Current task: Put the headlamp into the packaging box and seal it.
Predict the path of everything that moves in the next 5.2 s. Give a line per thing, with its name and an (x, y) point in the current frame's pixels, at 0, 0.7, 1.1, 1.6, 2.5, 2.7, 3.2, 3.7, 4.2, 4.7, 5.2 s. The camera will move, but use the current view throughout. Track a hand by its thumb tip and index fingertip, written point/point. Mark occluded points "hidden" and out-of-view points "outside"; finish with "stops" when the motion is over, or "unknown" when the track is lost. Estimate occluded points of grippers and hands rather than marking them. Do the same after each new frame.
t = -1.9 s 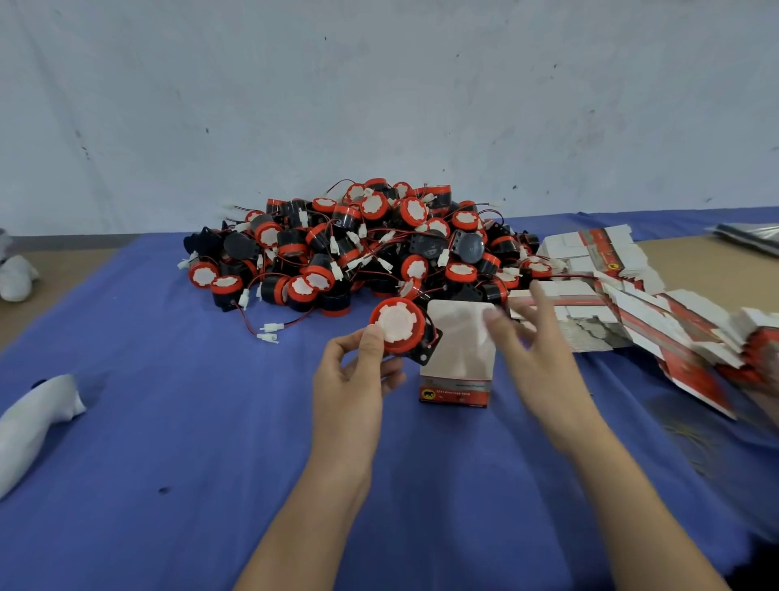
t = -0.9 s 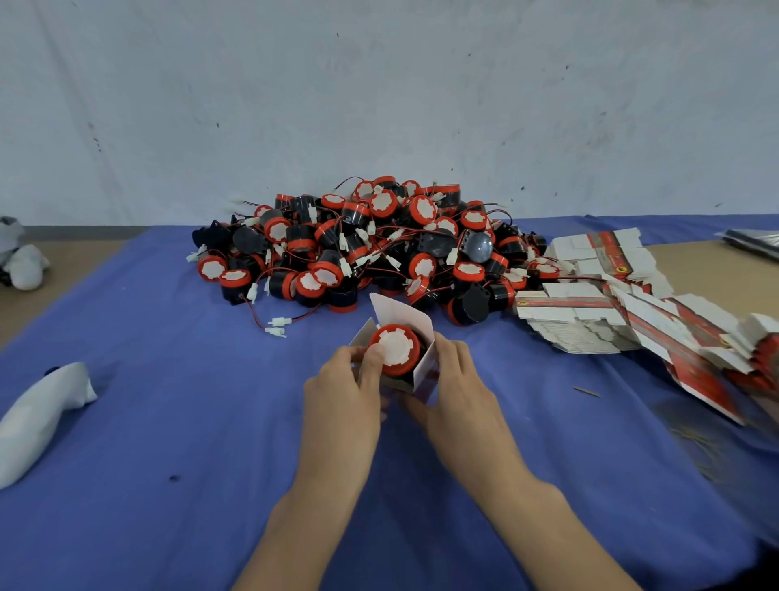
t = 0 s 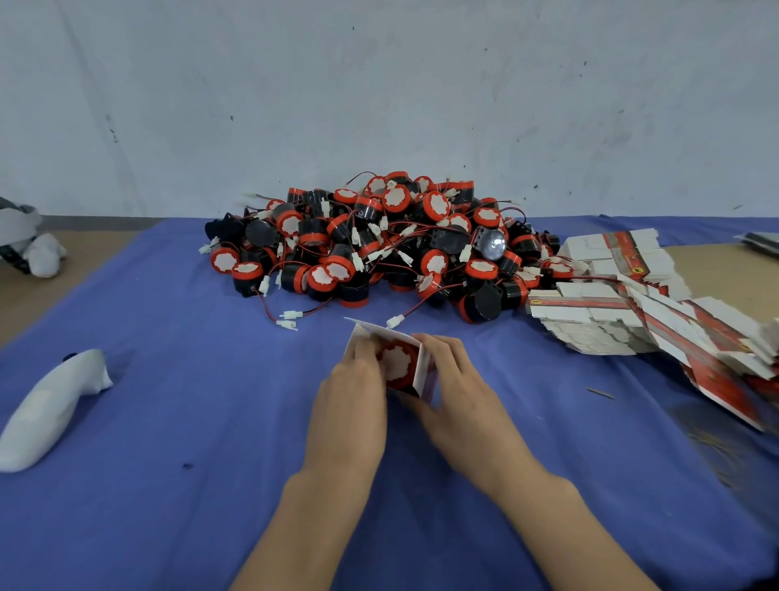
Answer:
red and black round headlamp: (397, 363) (418, 386) (409, 384) (406, 386) (401, 386) (397, 390) (407, 390) hidden hidden hidden hidden
small red and white packaging box: (397, 366) (414, 395) (406, 379) (413, 380) (410, 381) (401, 390) (410, 396) (416, 401) (423, 408) stops
left hand: (368, 359)/(376, 344) (396, 409)/(398, 390) (382, 406)/(384, 400) (389, 379)/(376, 367) (365, 358)/(379, 346) (341, 361)/(359, 354) (371, 358)/(379, 358) (381, 374)/(391, 363) (390, 390)/(400, 379) (405, 413)/(419, 390) (406, 420)/(421, 389)
right hand: (402, 393)/(407, 338) (433, 380)/(428, 357) (423, 382)/(424, 368) (419, 380)/(414, 356) (414, 378)/(411, 361) (405, 382)/(408, 343) (437, 360)/(428, 339) (424, 378)/(419, 371) (427, 402)/(411, 374) (426, 405)/(417, 380) (419, 418)/(415, 400)

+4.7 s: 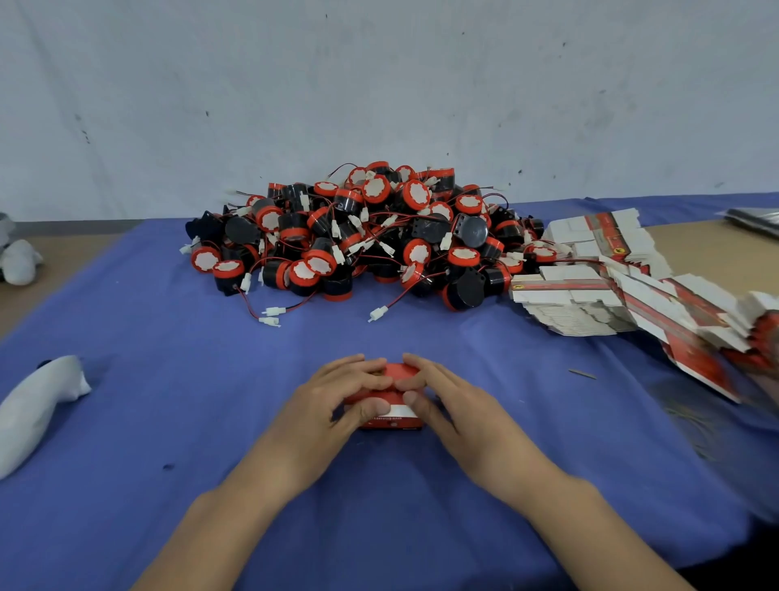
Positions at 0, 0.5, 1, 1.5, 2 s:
left hand: (384, 403)/(398, 379) (385, 410)/(401, 379) (376, 385)/(387, 372) (368, 411)/(388, 386) (377, 419)/(388, 396)
right hand: (406, 394)/(398, 370) (400, 407)/(396, 389) (408, 385)/(397, 377) (414, 403)/(394, 384) (411, 409)/(394, 391)

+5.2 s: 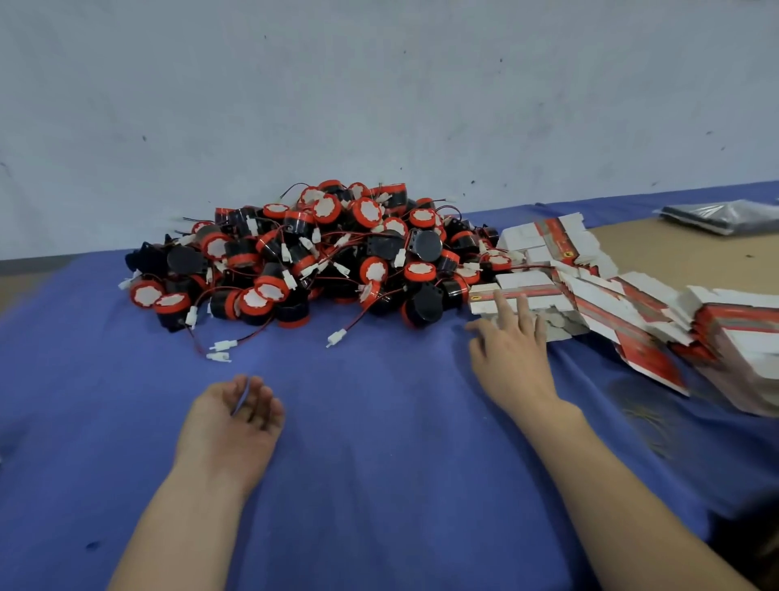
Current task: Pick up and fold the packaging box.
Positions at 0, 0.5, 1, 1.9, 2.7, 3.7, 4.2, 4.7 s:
red and white folding packaging box: (517, 294) (518, 297) (382, 328) (378, 350) (365, 356) (344, 361) (340, 359) (350, 366)
left hand: (248, 382)/(254, 374) (236, 381)/(240, 370) (235, 337)/(254, 328) (355, 376)/(358, 329) (350, 391)/(349, 330) (363, 394)/(329, 304) (341, 384)/(316, 308) (345, 377)/(318, 311)
right hand: (480, 335)/(469, 321) (484, 336)/(483, 324) (418, 289)/(387, 298) (377, 329)/(409, 281) (355, 349)/(416, 277) (372, 358)/(382, 294) (366, 357)/(353, 317) (384, 341)/(363, 360)

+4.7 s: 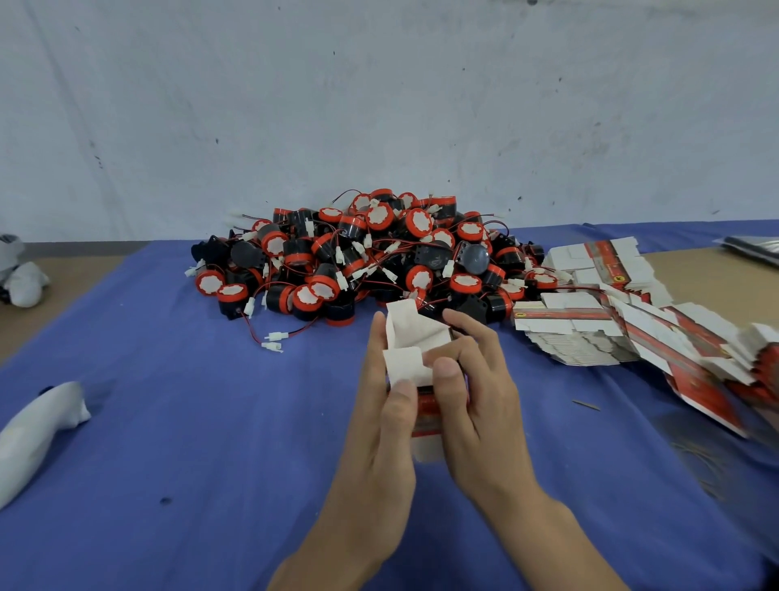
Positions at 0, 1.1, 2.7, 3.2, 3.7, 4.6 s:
red and white folding packaging box: (416, 366) (389, 412) (388, 406) (384, 404) (389, 386) (372, 399)
left hand: (409, 376)/(384, 313) (362, 391)/(369, 370) unknown
right hand: (450, 346)/(423, 362) (373, 408)/(375, 340) (356, 438)/(389, 323) (361, 426)/(393, 323) (381, 404)/(403, 313) (391, 443)/(394, 400)

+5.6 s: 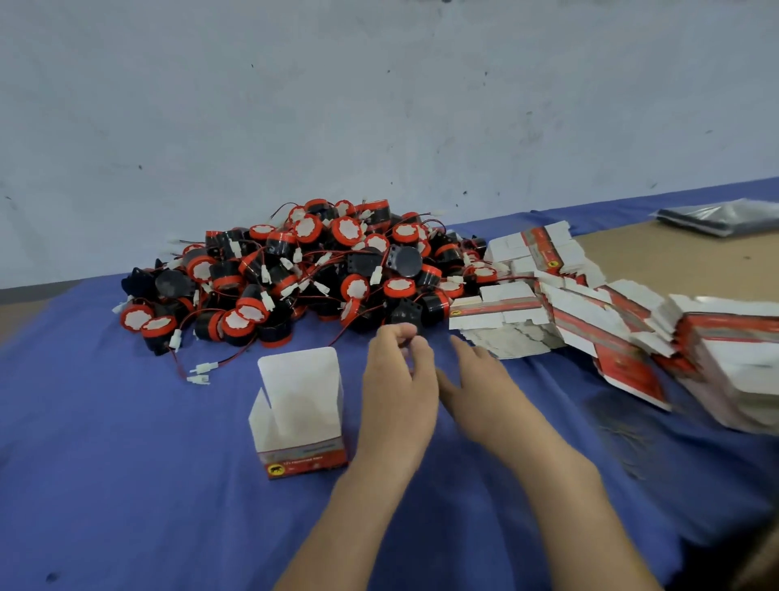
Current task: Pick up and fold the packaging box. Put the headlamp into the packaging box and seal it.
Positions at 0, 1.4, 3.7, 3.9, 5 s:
red and white folding packaging box: (301, 426) (301, 426) (301, 426) (301, 426) (275, 439)
red and black round headlamp: (405, 317) (418, 383) (299, 330) (273, 352) (298, 432)
left hand: (420, 332)/(422, 325) (373, 362)/(386, 329) (242, 349)/(250, 326) (216, 360)/(224, 338) (245, 445)/(254, 438)
right hand: (425, 366)/(450, 330) (402, 332)/(378, 329) (366, 312)/(338, 303) (339, 357)/(368, 307) (284, 424)/(280, 401)

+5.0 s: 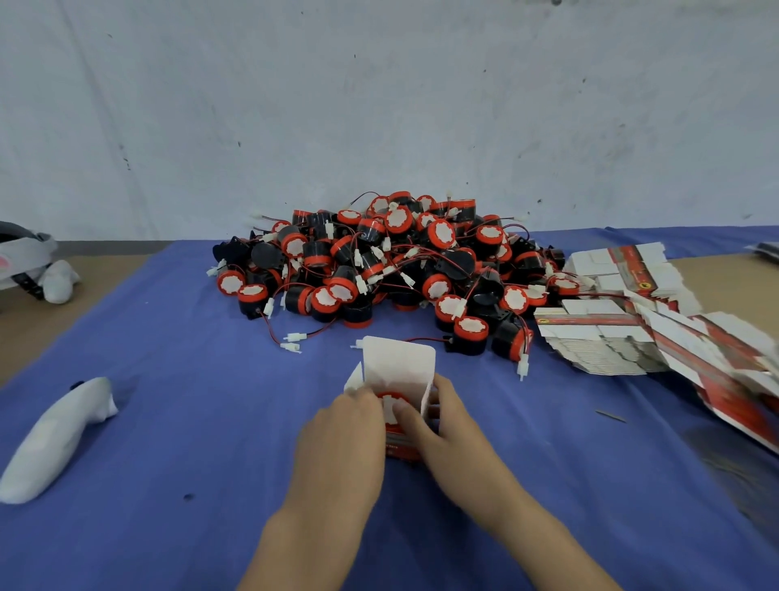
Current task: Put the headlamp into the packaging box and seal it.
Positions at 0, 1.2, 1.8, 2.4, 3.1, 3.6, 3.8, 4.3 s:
red and white folding packaging box: (397, 412) (404, 410) (400, 417) (393, 423) (397, 433) (399, 435) (402, 429) (397, 432)
left hand: (355, 413)/(365, 408) (358, 423)/(390, 365) (330, 374)/(348, 372) (371, 392)/(380, 378) (347, 403)/(385, 402) (394, 446)/(406, 423) (390, 441)/(402, 417) (385, 415)/(390, 406)
right hand: (396, 400)/(398, 378) (412, 396)/(417, 399) (403, 391)/(402, 361) (408, 396)/(404, 367) (437, 406)/(407, 400) (410, 443)/(397, 422) (406, 439)/(400, 421) (418, 405)/(405, 408)

